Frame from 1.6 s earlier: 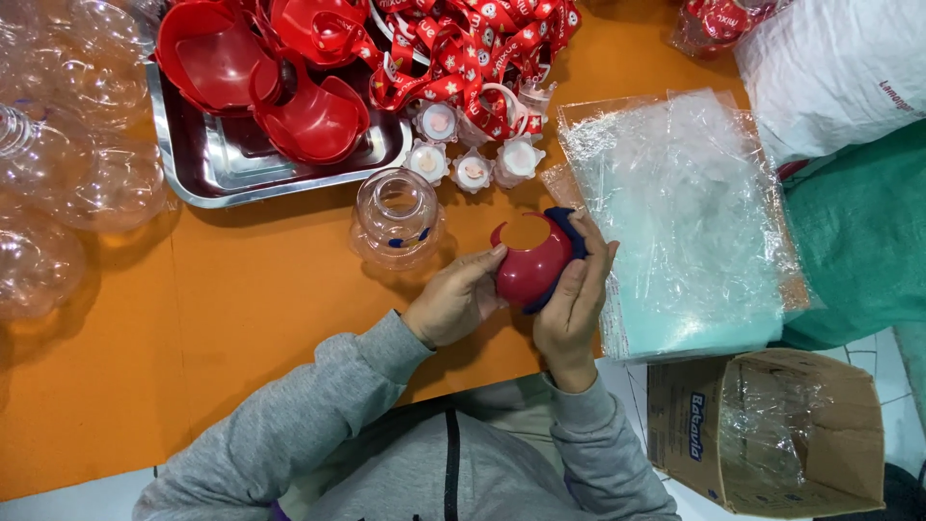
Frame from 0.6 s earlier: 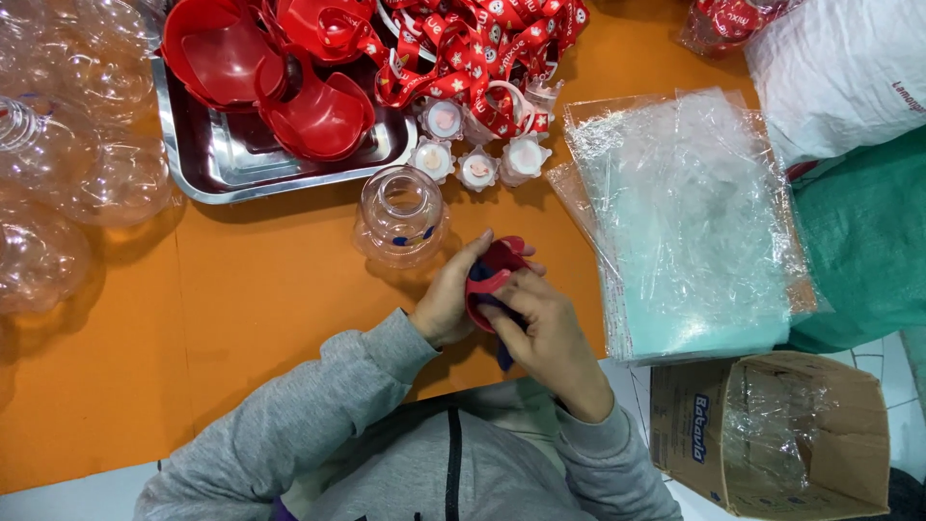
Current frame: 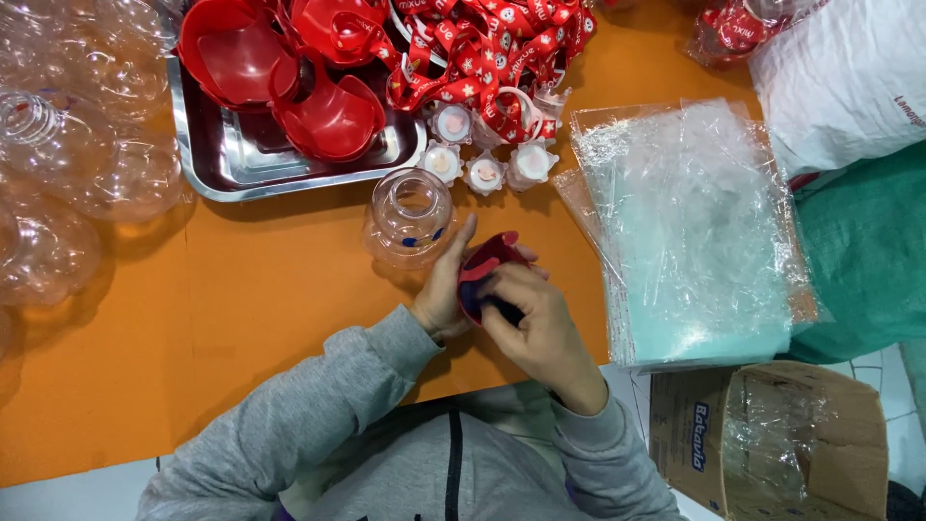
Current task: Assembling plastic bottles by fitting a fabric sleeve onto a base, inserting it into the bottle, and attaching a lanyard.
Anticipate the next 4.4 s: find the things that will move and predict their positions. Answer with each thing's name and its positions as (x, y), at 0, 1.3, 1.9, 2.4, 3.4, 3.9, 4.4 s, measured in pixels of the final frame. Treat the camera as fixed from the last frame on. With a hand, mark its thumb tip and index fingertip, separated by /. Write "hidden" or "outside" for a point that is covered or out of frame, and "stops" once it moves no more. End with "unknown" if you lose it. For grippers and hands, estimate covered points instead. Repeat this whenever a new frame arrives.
red plastic bottle base shell: (489, 269) (484, 278) (495, 272) (550, 263) (489, 263) (482, 276) (480, 277)
navy blue cloth: (489, 300) (489, 266) (501, 304) (585, 298) (497, 263) (509, 230) (504, 230)
left hand: (477, 218)/(530, 252) (463, 217)/(510, 249) (475, 215)/(530, 254) (514, 247)/(528, 248) (477, 223)/(518, 236) (481, 213)/(514, 231) (471, 222)/(495, 230)
right hand: (477, 299)/(467, 305) (505, 257)/(509, 242) (469, 319)/(481, 297) (574, 270)/(573, 252) (488, 263)/(496, 239) (513, 227)/(521, 226) (494, 242)/(500, 235)

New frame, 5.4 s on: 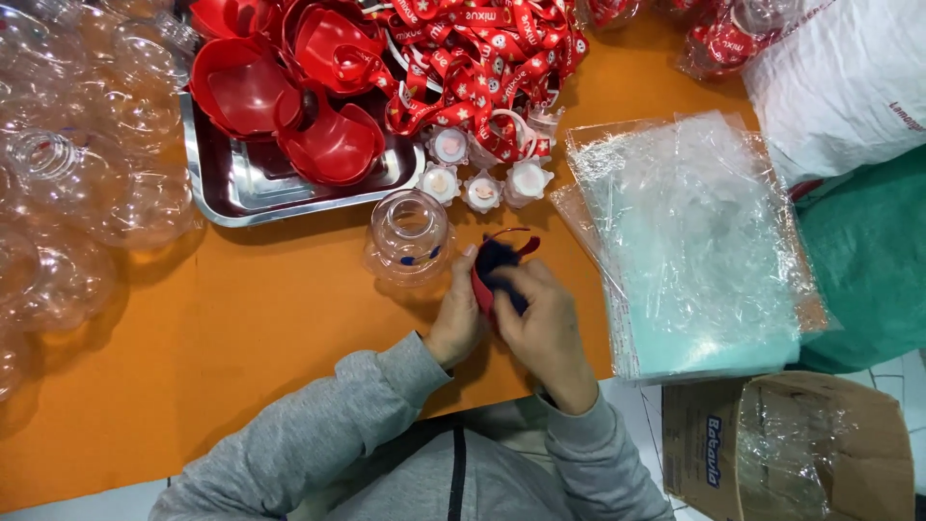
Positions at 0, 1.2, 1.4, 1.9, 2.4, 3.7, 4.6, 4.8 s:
red plastic bottle base shell: (489, 279) (529, 259) (540, 253) (524, 250) (520, 269) (547, 297) (530, 306) (519, 312)
navy blue cloth: (501, 268) (576, 260) (506, 284) (521, 262) (547, 249) (572, 258) stops
clear plastic bottle with face: (408, 239) (408, 239) (408, 239) (408, 239) (408, 239) (408, 239) (404, 230) (413, 266)
left hand: (470, 236)/(499, 247) (503, 242)/(520, 250) (501, 249)/(514, 263) (491, 246)/(510, 252) (493, 251)/(515, 255) (548, 348)/(548, 347) (448, 246)/(360, 208) (427, 300)/(382, 225)
right hand: (498, 291)/(489, 275) (566, 277)/(578, 244) (497, 308)/(501, 271) (522, 289)/(518, 257) (562, 258)/(549, 237) (513, 335)/(586, 249) (513, 337)/(553, 269) (499, 339)/(530, 270)

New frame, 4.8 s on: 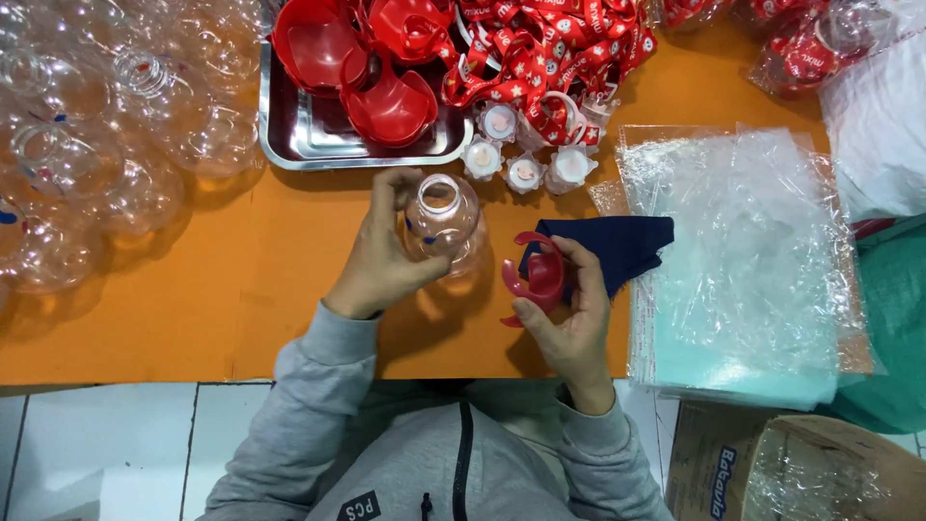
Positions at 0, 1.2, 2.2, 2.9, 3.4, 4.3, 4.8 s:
red plastic bottle base shell: (537, 279) (463, 296) (456, 309) (450, 310) (454, 295) (426, 237) (423, 236)
clear plastic bottle with face: (444, 226) (422, 264) (428, 282) (422, 286) (427, 281) (407, 227) (421, 236)
left hand: (451, 256)/(420, 174) (435, 289)/(416, 222) (428, 311)/(421, 229) (425, 325)/(415, 240) (441, 313)/(414, 233) (424, 295)/(373, 208) (431, 277)/(380, 193)
right hand: (513, 301)/(555, 243) (468, 270)/(462, 254) (467, 271)/(455, 238) (462, 276)/(448, 242) (470, 259)/(469, 205) (433, 252)/(438, 193) (401, 282)/(444, 188)

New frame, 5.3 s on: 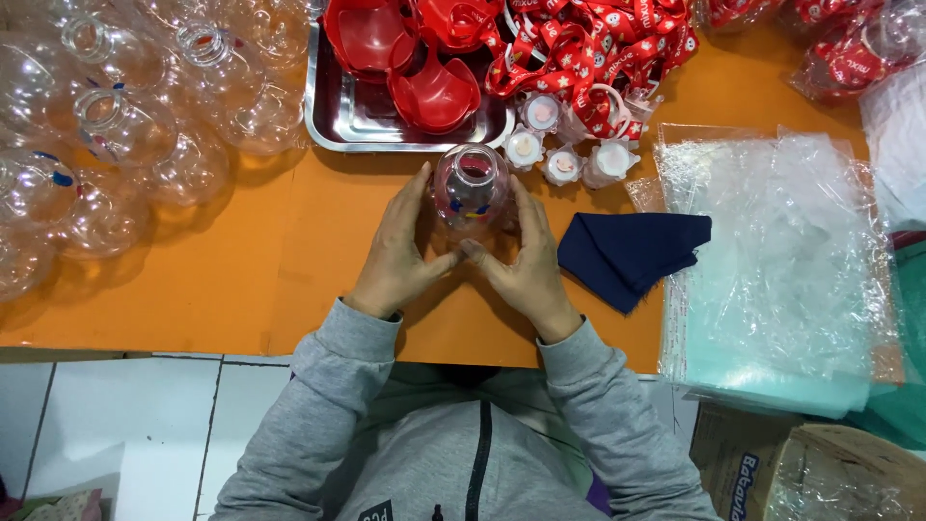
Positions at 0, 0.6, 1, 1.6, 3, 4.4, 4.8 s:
red lanyard with pink ring: hidden hidden hidden hidden (598, 84) (569, 286) (537, 259)
left hand: (465, 254)/(430, 162) (463, 246)/(425, 163) (462, 237)/(412, 153) (467, 242)/(431, 169) (544, 289)/(552, 273) (526, 250)/(534, 234) (422, 217)/(424, 230)
right hand: (460, 245)/(514, 174) (462, 237)/(511, 172) (466, 234)/(520, 170) (474, 232)/(513, 176) (618, 85)/(624, 87) (564, 213)/(553, 211) (613, 209)/(605, 226)

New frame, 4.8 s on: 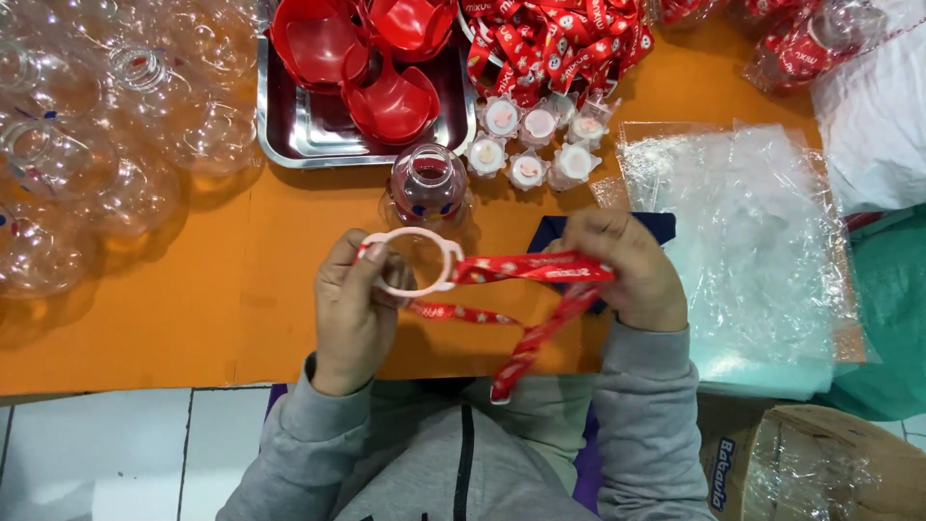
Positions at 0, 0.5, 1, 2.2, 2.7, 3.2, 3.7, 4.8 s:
red lanyard with pink ring: (499, 282) (455, 285) (454, 274) (423, 280) (438, 273) (436, 275) (430, 278) (417, 284)
left hand: (380, 246)/(382, 259) (464, 303)/(450, 315) (272, 260)/(278, 284) (281, 260)/(288, 276) (320, 268)/(336, 277) (320, 262)/(353, 267) (323, 264)/(347, 253) (404, 304)/(399, 268)
right hand: (571, 228)/(564, 245) (453, 312)/(445, 308) (646, 234)/(606, 239) (569, 248)/(569, 230) (386, 338)/(384, 286) (394, 321)/(366, 284) (431, 292)/(441, 295) (439, 292)/(453, 291)

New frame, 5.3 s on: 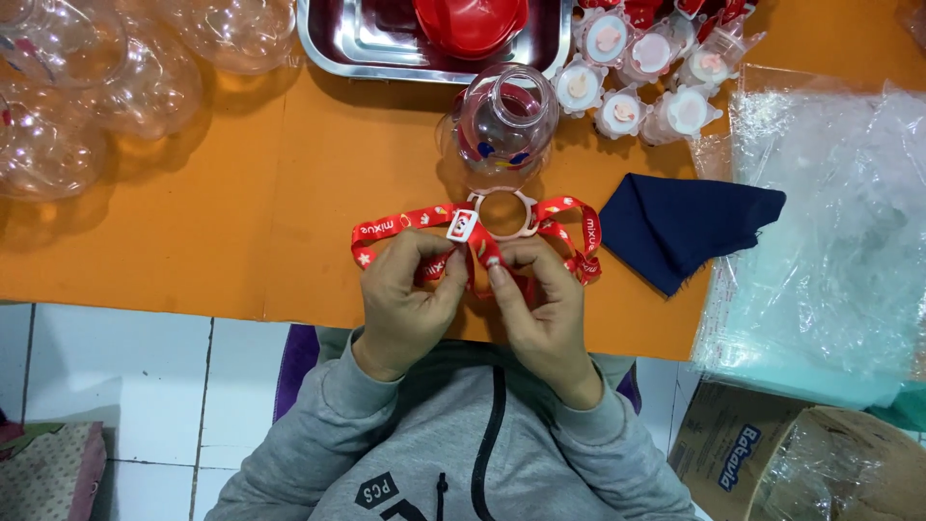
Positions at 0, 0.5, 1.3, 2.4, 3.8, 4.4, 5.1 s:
red lanyard with pink ring: (477, 242) (479, 241) (487, 245) (512, 239) (546, 243) (524, 247) (539, 275)
left hand: (461, 251)/(454, 248) (490, 289)/(477, 290) (488, 256)/(501, 244) (396, 232)/(409, 215) (446, 236)/(433, 216) (384, 222)/(343, 164) (426, 211)/(413, 202)
right hand: (486, 265)/(484, 261) (509, 235)/(501, 236) (470, 285)/(498, 277) (702, 232)/(686, 264) (738, 255)/(730, 293) (718, 266)/(723, 295) (736, 337)/(707, 335)

